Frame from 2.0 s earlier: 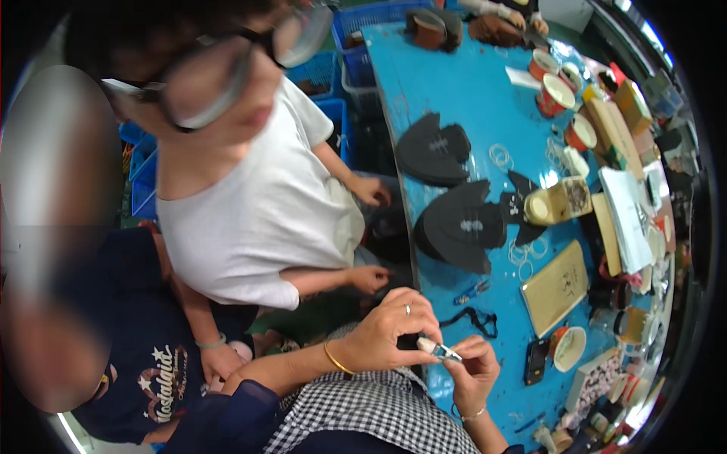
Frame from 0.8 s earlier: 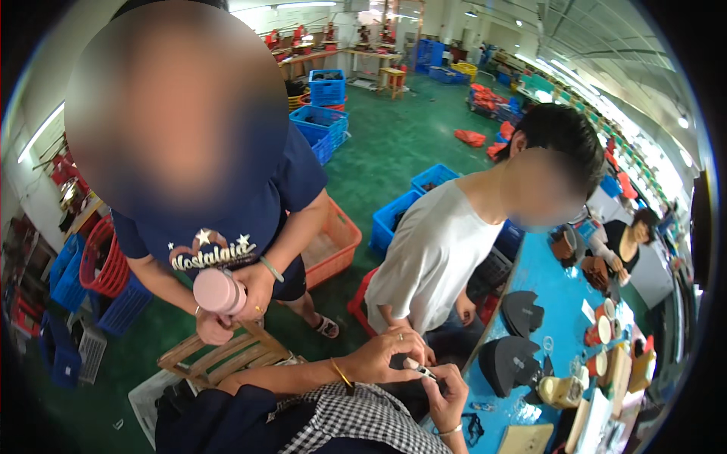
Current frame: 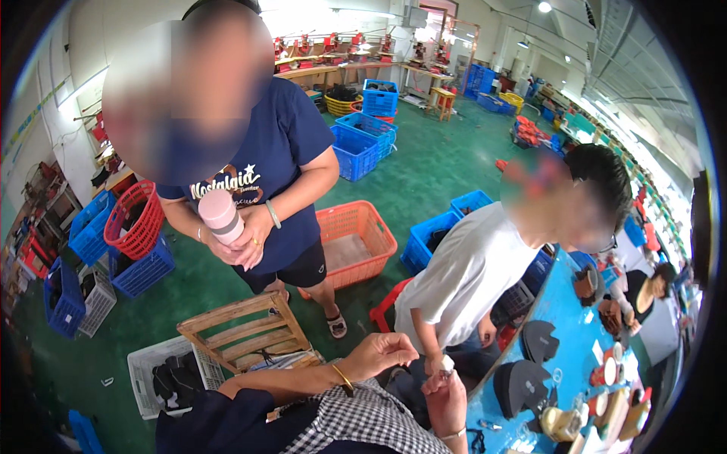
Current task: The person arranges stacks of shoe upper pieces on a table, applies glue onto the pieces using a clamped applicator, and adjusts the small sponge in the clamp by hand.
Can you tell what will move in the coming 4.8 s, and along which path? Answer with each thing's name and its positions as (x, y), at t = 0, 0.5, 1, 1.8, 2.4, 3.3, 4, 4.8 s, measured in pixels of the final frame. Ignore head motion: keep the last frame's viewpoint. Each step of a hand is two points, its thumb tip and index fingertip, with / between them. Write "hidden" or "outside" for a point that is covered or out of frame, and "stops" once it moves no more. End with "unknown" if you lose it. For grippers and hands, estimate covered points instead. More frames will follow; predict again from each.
metal clamp with white sponge: (446, 368) (418, 376) (477, 381) (512, 375) (508, 391) (513, 384) (512, 404) (513, 410)
small blue thread snips: (490, 426) (485, 428) (481, 431) (521, 418) (526, 408) (521, 415) (543, 409) (537, 410)
left hand: (412, 352)/(414, 356) (429, 389)/(437, 387) (475, 390)/(478, 378) (509, 384)/(513, 377) (503, 399)/(508, 393) (507, 394)/(513, 390) (503, 416)/(518, 402) (503, 421)/(523, 407)
right hand: (455, 370)/(444, 377) (427, 382)/(408, 397) (483, 428)/(479, 441) (511, 422)/(507, 422) (505, 401)/(507, 389) (498, 406)/(502, 398) (522, 421)/(531, 408) (513, 420)/(517, 414)

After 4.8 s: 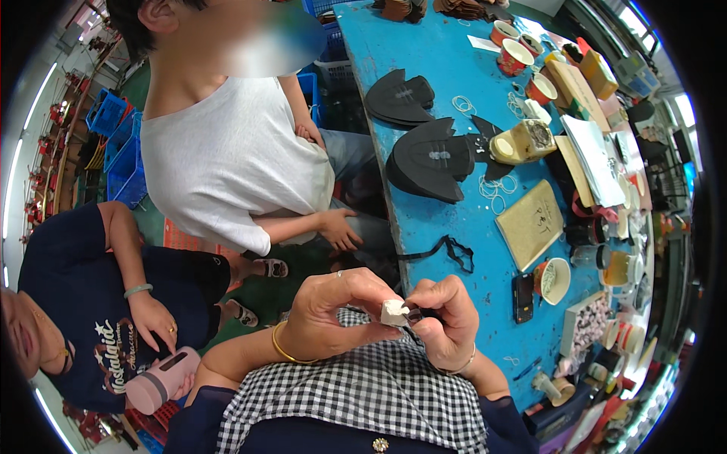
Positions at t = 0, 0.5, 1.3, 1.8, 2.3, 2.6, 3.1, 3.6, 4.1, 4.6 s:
metal clamp with white sponge: (392, 313) (390, 316) (363, 290) (373, 299) (373, 310) (373, 311) (382, 313) (381, 313) (383, 303) (389, 301)
small blue thread snips: (418, 314) (442, 304) (406, 294) (403, 298) (412, 301) (412, 306) (412, 304) (413, 304) (415, 305) (441, 285)
left hand: (395, 336)/(400, 302) (398, 335)/(395, 303) (384, 312)/(391, 281) (380, 312)/(385, 282) (381, 318)/(393, 293) (386, 325)/(391, 296) (389, 325)/(393, 299) (391, 324)/(397, 299) (393, 323)/(395, 297) (396, 320)/(399, 291)
right hand: (405, 331)/(411, 300) (431, 316)/(436, 296) (396, 304)/(412, 275) (387, 314)/(405, 282) (399, 325)/(413, 283) (400, 338)/(408, 288) (395, 330)/(409, 291) (396, 329)/(409, 289) (395, 329)/(412, 290) (432, 303)/(439, 275)

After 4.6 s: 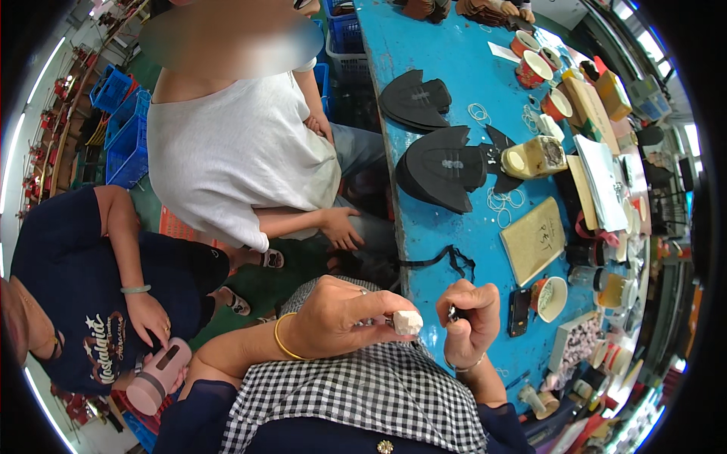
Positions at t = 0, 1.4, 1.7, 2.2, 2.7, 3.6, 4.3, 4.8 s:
metal clamp with white sponge: (400, 322) (415, 311) (416, 292) (425, 275) (454, 291) (480, 284) (475, 296) (516, 246)
small blue thread snips: (454, 313) (459, 316) (455, 249) (472, 231) stops
thick stack of black shoe uppers: (441, 170) (441, 170) (441, 170) (441, 170) (441, 170) (430, 169) (456, 204) (453, 196)
black shoe upper piece: (448, 166) (448, 166) (448, 166) (448, 166) (448, 166) (435, 166) (460, 202) (453, 197)
left hand: (405, 341)/(412, 313) (409, 317)/(424, 298) (415, 310)/(423, 288) (430, 291)/(436, 285) (450, 309)/(450, 306) (425, 159)/(405, 143) (443, 201)/(425, 202) (432, 198)/(414, 173)
right hand: (444, 330)/(451, 300) (448, 328)/(455, 304) (452, 264)/(456, 257) (451, 263)/(450, 250) (450, 302)/(449, 286) (487, 287)/(485, 284) (475, 298)/(478, 293) (515, 248)/(516, 242)

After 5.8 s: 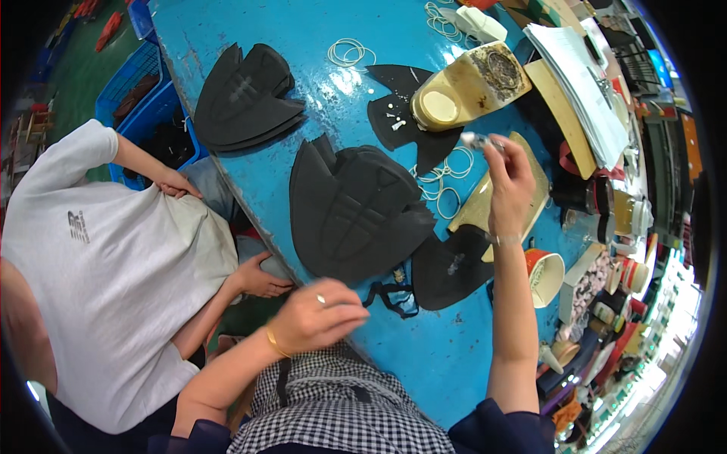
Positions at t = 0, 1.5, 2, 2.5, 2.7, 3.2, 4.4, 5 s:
metal clamp with white sponge: (482, 142) (380, 237) (383, 225) (444, 220) (502, 209) (397, 229) (402, 206) (377, 220)
black shoe upper piece: (358, 218) (358, 218) (358, 218) (365, 224) (336, 200) (251, 113) stops
left hand: (358, 319)/(370, 307) (353, 294)/(358, 277) (350, 287)/(354, 277) (345, 285)/(359, 273) (297, 269)/(313, 257) (290, 239)/(290, 217) (343, 282)/(350, 269) (344, 278)/(351, 268)
right hand: (486, 151)/(488, 143) (382, 246)/(385, 230) (385, 238)/(386, 222) (454, 226)/(465, 213) (517, 214)/(509, 204) (396, 235)/(405, 221) (406, 216)/(412, 199) (381, 230)/(381, 218)

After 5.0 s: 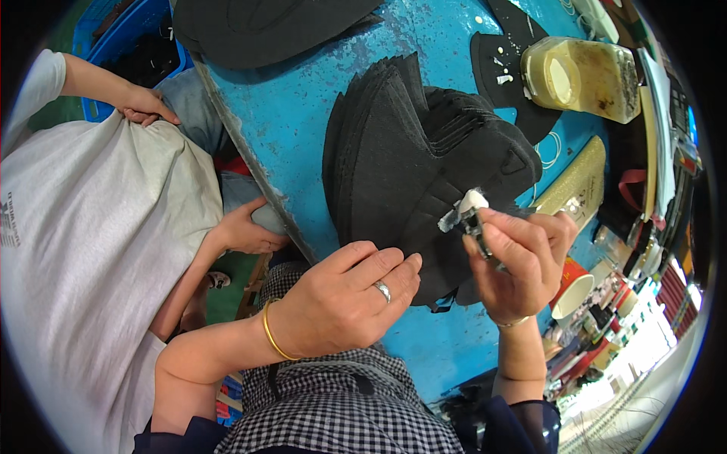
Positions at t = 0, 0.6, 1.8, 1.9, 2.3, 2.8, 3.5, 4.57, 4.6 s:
metal clamp with white sponge: (475, 222) (585, 95) (463, 244) (476, 226) (457, 246) (579, 229) (455, 246) (583, 238) (582, 235)
black shoe upper piece: (434, 204) (406, 149) (260, 32) (260, 32) (260, 32) (260, 32) hidden hidden hidden
black shoe upper piece: hidden hidden (427, 204) (427, 204) (427, 204) (435, 228) (274, 7) stops
black shoe upper piece: hidden hidden hidden hidden hidden hidden (426, 198) (425, 222) (412, 201)
left hand: (399, 290)/(412, 277) (325, 293)/(375, 292) (383, 289)/(409, 283) (384, 289)/(409, 283) (386, 292)/(408, 284) (390, 310)/(421, 299) (380, 294)/(398, 282) (372, 314)/(417, 308) (360, 311)/(412, 307)
right hand: (469, 233)/(491, 228) (587, 102)/(594, 97) (455, 252)/(479, 238) (467, 238)/(493, 224) (449, 258)/(472, 247) (598, 246)/(590, 225) (449, 256)/(476, 243) (596, 250)/(592, 233) (597, 250)/(593, 234)

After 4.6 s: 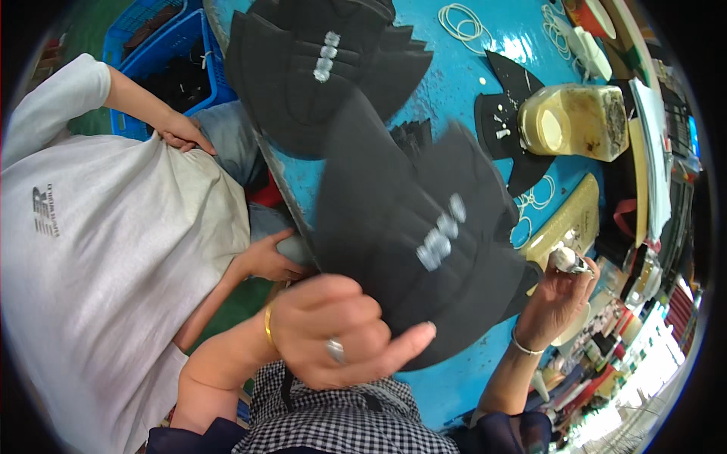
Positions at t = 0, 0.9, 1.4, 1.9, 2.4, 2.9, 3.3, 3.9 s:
metal clamp with white sponge: (570, 262) (486, 242) (547, 252) (562, 134) (547, 222) (469, 253) (447, 274) (478, 243)
black shoe upper piece: (423, 238) (329, 82) (329, 82) hidden hidden hidden hidden hidden
black shoe upper piece: hidden (436, 240) (446, 245) (332, 84) (322, 96) stops
left hand: (380, 324)/(422, 319) (394, 307)/(412, 300) (403, 306)/(427, 297) (314, 176)/(345, 142) (384, 313)/(406, 304) (389, 308)/(407, 300) (393, 308)/(408, 298) (396, 305)/(411, 294)
right hand: (584, 274)/(580, 261) (471, 253)/(493, 245) (542, 254)/(557, 242) (562, 140)/(571, 135) (549, 226)/(557, 216) (461, 259)/(482, 252) (447, 282)/(469, 272) (464, 252)/(484, 244)

